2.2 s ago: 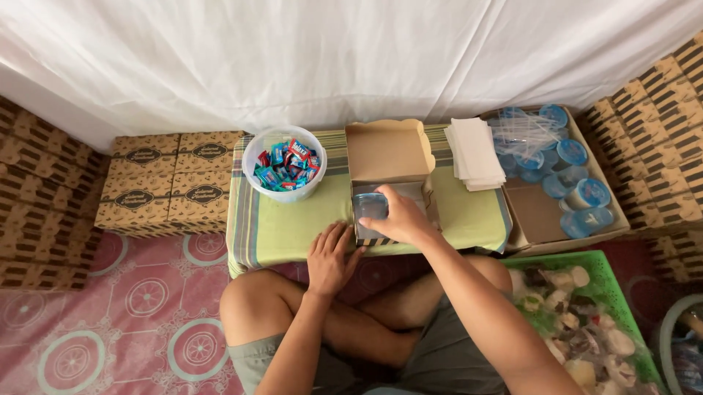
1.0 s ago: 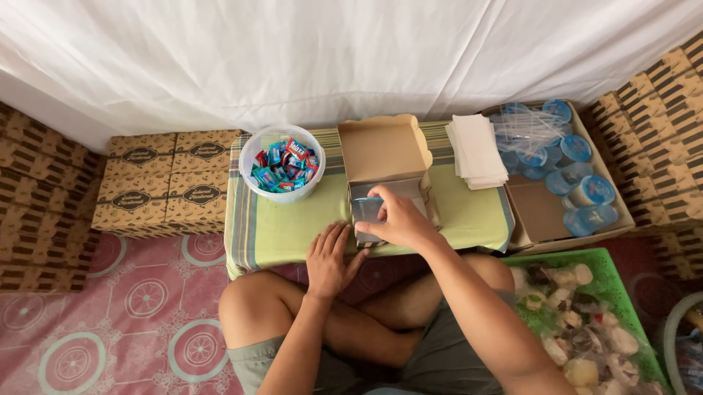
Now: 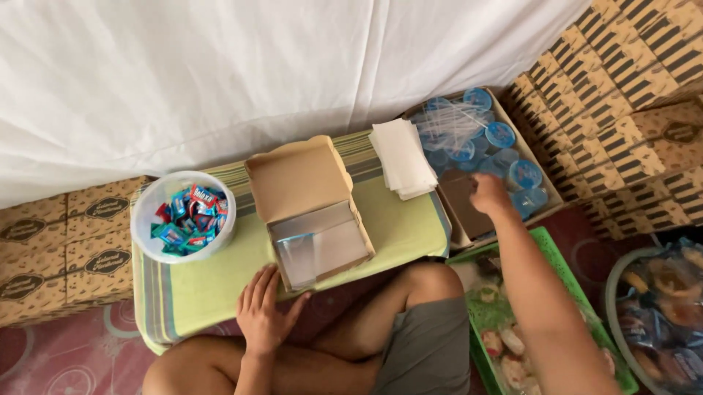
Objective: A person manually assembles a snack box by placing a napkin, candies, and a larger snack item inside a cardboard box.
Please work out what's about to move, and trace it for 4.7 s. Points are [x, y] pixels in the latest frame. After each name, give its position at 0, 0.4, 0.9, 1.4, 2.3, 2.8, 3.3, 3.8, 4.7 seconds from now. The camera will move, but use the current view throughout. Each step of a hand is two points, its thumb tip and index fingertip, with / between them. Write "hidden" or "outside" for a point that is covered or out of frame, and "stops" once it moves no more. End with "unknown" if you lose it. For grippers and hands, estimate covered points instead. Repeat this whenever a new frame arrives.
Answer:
left hand: [306, 291]/[276, 270] [306, 289]/[277, 270] [306, 293]/[276, 270] [312, 298]/[280, 272] [320, 295]/[286, 255] [321, 293]/[279, 244] [324, 291]/[284, 241] [314, 283]/[287, 243] [309, 289]/[281, 247]
right hand: [477, 192]/[471, 177] [464, 180]/[466, 176] [476, 194]/[469, 184] [312, 221]/[301, 214] [400, 220]/[402, 206] [398, 221]/[392, 220] [393, 206]/[380, 205] [627, 263]/[632, 258] [671, 287]/[675, 286]

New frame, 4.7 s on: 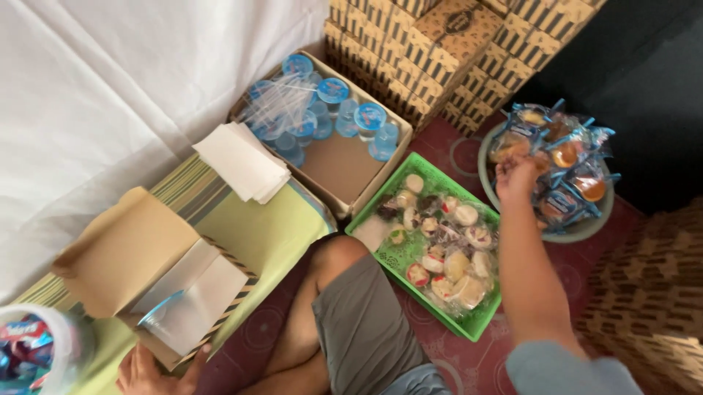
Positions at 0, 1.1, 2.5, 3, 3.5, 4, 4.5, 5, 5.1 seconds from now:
round golden bun in labeled clear wrapper: [532, 167] [210, 373] [218, 373] [224, 369] [227, 365] [234, 373] [240, 376] stops
left hand: [209, 351]/[152, 332] outside/[204, 382] outside/[193, 391] outside outside outside outside outside/[210, 392] outside
right hand: [516, 156]/[518, 154] [257, 372]/[248, 349] [251, 336]/[247, 332] [249, 333]/[246, 328] [270, 354]/[269, 336] [256, 348]/[256, 349] [258, 343]/[263, 339] [254, 333]/[256, 333] [254, 329]/[257, 329]

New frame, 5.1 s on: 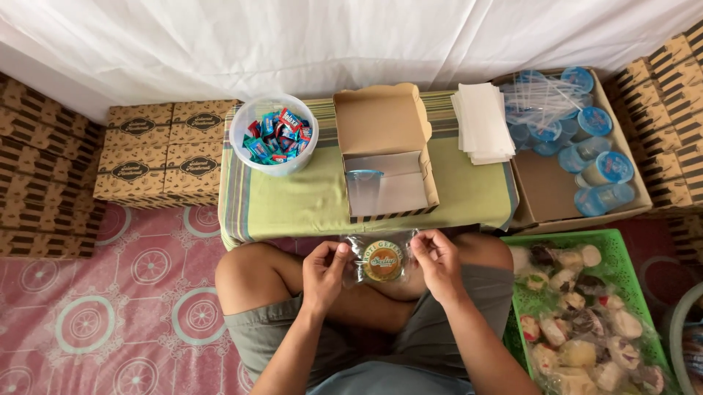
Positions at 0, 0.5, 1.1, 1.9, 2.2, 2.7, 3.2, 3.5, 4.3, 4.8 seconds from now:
round golden bun in labeled clear wrapper: [382, 260] [381, 254] [392, 247] [389, 248] [388, 251] [387, 258] [385, 253] [386, 255] [406, 182] [405, 182]
left hand: [346, 244]/[352, 253] [347, 237]/[356, 241] [361, 271]/[353, 239] [360, 268]/[357, 248] [363, 272]/[363, 264] [353, 268]/[356, 251] [355, 246]/[360, 246] [347, 240]/[355, 251] [375, 174]/[366, 179] [375, 173]/[370, 169]
right hand: [412, 240]/[411, 242] [408, 248]/[409, 239] [421, 244]/[420, 226] [419, 246]/[418, 227] [420, 247]/[420, 227] [417, 253]/[411, 238] [418, 240]/[414, 240] [420, 238]/[420, 236] [431, 165]/[437, 154] [427, 165]/[430, 156]

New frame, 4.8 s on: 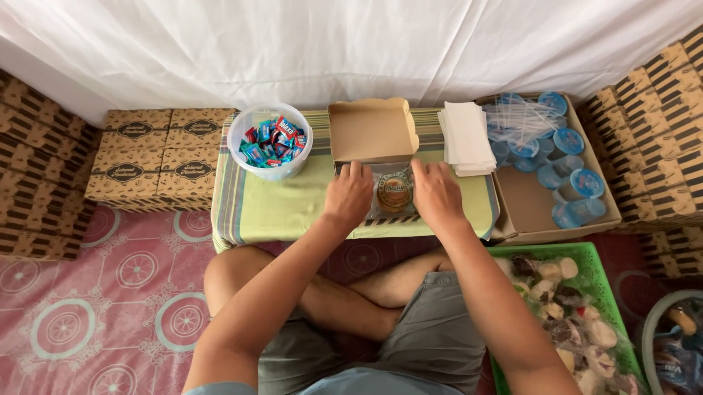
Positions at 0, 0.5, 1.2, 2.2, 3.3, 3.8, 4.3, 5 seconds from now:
left hand: [366, 184]/[361, 179] [368, 185]/[369, 180] [360, 199]/[356, 186] [342, 186]/[349, 180] [366, 209]/[371, 193] [376, 219]/[377, 190] [356, 236]/[329, 201] [358, 230]/[344, 206]
right hand: [415, 177]/[417, 168] [415, 197]/[404, 178] [384, 203]/[383, 187] [383, 205]/[380, 191] [410, 217]/[398, 186] [405, 219]/[395, 190] [410, 218]/[413, 199] [570, 286]/[585, 281]

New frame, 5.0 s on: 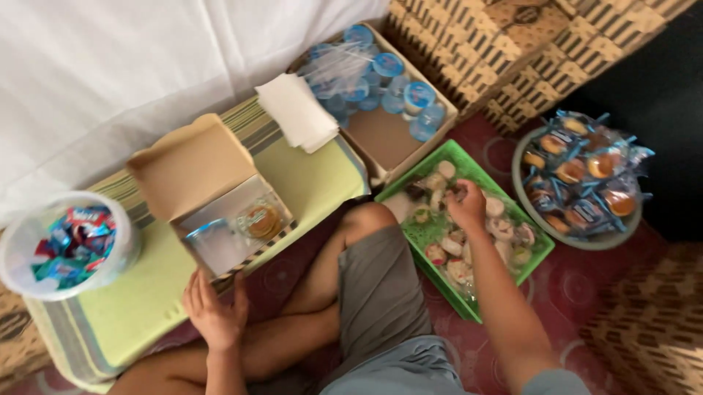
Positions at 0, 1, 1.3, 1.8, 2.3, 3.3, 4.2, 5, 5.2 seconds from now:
white and brown cupcake in clear wrapper: [456, 194] [438, 194] [345, 247] [291, 273] [293, 291] [308, 344] [295, 340] [258, 324] [264, 322]
left hand: [238, 276]/[204, 266] [248, 288]/[199, 282] [319, 301]/[301, 263] [275, 288]/[275, 270] [254, 300]/[265, 291] [255, 357]/[267, 351] [270, 356]/[269, 355] [234, 347]/[238, 345] [240, 343]/[238, 341]
right hand: [448, 193]/[456, 182] [433, 210]/[447, 179] [359, 264]/[350, 236] [324, 270]/[323, 247] [318, 274]/[322, 258] [323, 297]/[328, 281] [323, 302]/[320, 284] [301, 330]/[298, 326] [304, 327]/[302, 312]

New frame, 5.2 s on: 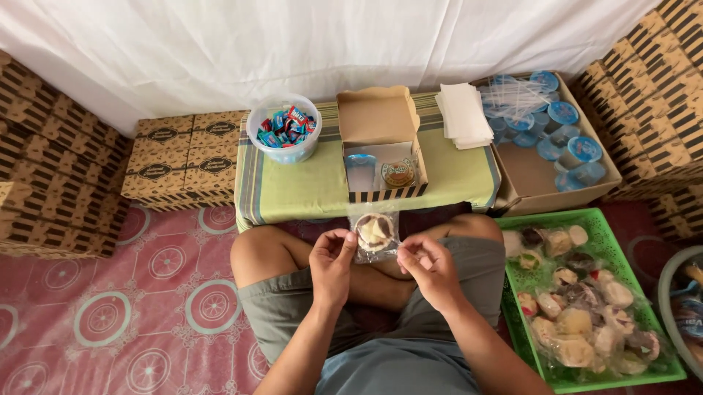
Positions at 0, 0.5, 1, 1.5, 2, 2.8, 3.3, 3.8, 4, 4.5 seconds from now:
white and brown cupcake in clear wrapper: [375, 232] [389, 256] [379, 262] [381, 266] [383, 266] [383, 265] [383, 264] [381, 264] stops
left hand: [353, 233]/[350, 234] [375, 274]/[371, 256] [362, 251]/[362, 252] [376, 260]/[376, 264] [379, 260]/[379, 264] [375, 258]/[375, 261] [376, 258]/[376, 261] [376, 258]/[375, 261] [375, 256]/[373, 259] [369, 254]/[369, 255]
right hand: [400, 252]/[403, 243] [414, 240]/[410, 235] [409, 249]/[408, 248] [387, 266]/[388, 251] [390, 262]/[389, 261] [393, 263]/[392, 258] [390, 263]/[388, 264] [387, 262]/[385, 260] [390, 261]/[391, 260] [386, 263]/[383, 260]

